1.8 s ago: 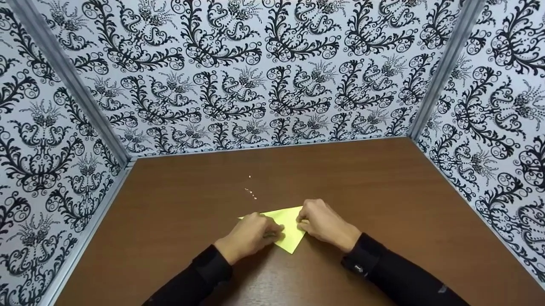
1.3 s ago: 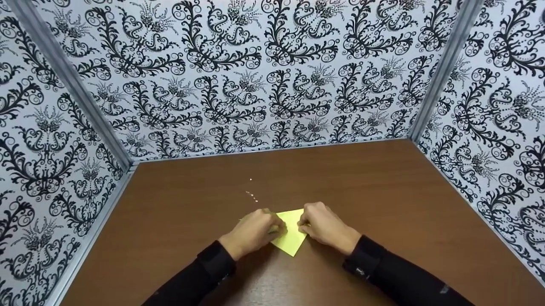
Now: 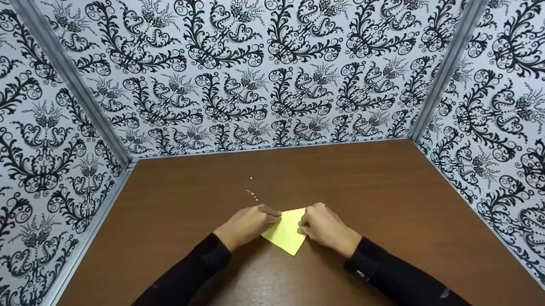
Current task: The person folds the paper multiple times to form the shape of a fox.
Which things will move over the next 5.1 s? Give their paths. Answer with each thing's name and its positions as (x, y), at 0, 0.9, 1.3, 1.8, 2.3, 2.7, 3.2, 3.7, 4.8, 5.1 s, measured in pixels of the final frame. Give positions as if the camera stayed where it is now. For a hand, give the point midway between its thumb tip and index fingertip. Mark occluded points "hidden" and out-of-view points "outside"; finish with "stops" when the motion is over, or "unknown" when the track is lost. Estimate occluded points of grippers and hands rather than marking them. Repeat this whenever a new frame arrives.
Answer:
left hand: (280, 225) (258, 227) (247, 227) (237, 228) (236, 228) (252, 225) (280, 232) stops
right hand: (300, 232) (302, 233) (301, 233) (301, 233) (303, 234) (304, 233) (300, 231) (300, 230) (304, 218) (304, 218)

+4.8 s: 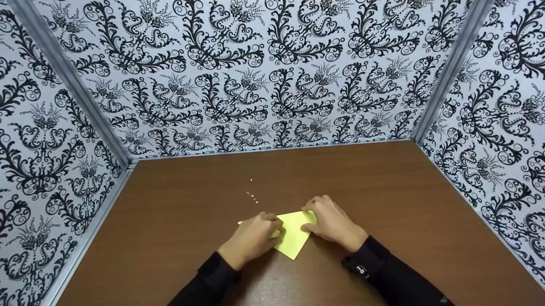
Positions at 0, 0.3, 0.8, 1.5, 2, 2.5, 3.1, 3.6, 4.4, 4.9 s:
yellow origami paper: (289, 231) (289, 231) (289, 231) (290, 231) (291, 225) (290, 220) (288, 209) (286, 208) (286, 212) (286, 219)
left hand: (283, 239) (283, 239) (283, 238) (283, 238) (281, 225) (275, 206) (274, 203) (273, 205) (278, 208) (282, 213)
right hand: (304, 222) (304, 221) (307, 218) (310, 217) (310, 210) (311, 204) (310, 198) (309, 197) (295, 203) (291, 212)

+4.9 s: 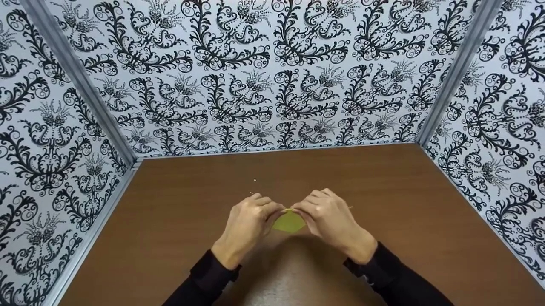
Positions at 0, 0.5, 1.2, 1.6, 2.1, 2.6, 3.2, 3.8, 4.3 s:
yellow origami paper: (290, 219) (283, 208) (272, 198) (276, 200) (283, 209) (287, 212) (289, 218) (296, 203) (305, 195)
left hand: (286, 213) (271, 204) (257, 195) (260, 197) (273, 206) (279, 208) (285, 212) (260, 196) (250, 188)
right hand: (295, 213) (309, 201) (333, 183) (324, 182) (301, 201) (297, 207) (296, 213) (312, 198) (323, 191)

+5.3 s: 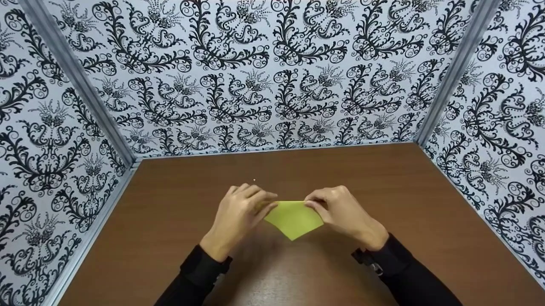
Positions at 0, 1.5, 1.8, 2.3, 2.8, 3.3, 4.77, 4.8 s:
yellow origami paper: (293, 217) (295, 236) (295, 235) (297, 235) (292, 234) (291, 234) stops
left hand: (277, 204) (268, 227) (279, 241) stops
right hand: (307, 207) (313, 221) (315, 220) (319, 219) (302, 249) (300, 260) (298, 248) (298, 248)

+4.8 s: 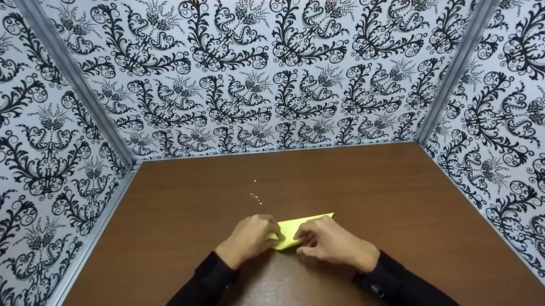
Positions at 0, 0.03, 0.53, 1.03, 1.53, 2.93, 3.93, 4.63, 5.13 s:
left hand: (282, 243) (282, 243) (281, 243) (281, 243) (279, 240) (277, 235) stops
right hand: (299, 249) (299, 250) (298, 244) (296, 243) (297, 236) (300, 253) (294, 243) (293, 235) (290, 228)

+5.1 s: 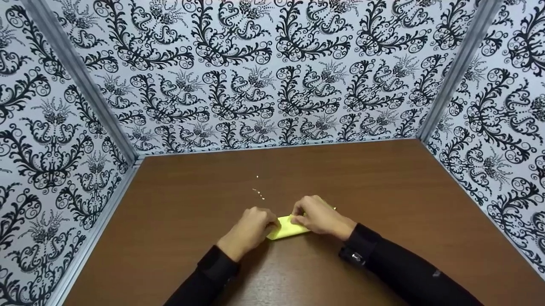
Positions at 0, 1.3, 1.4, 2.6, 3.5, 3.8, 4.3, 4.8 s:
right hand: (293, 223) (300, 247) (301, 246) (294, 224) (296, 224) stops

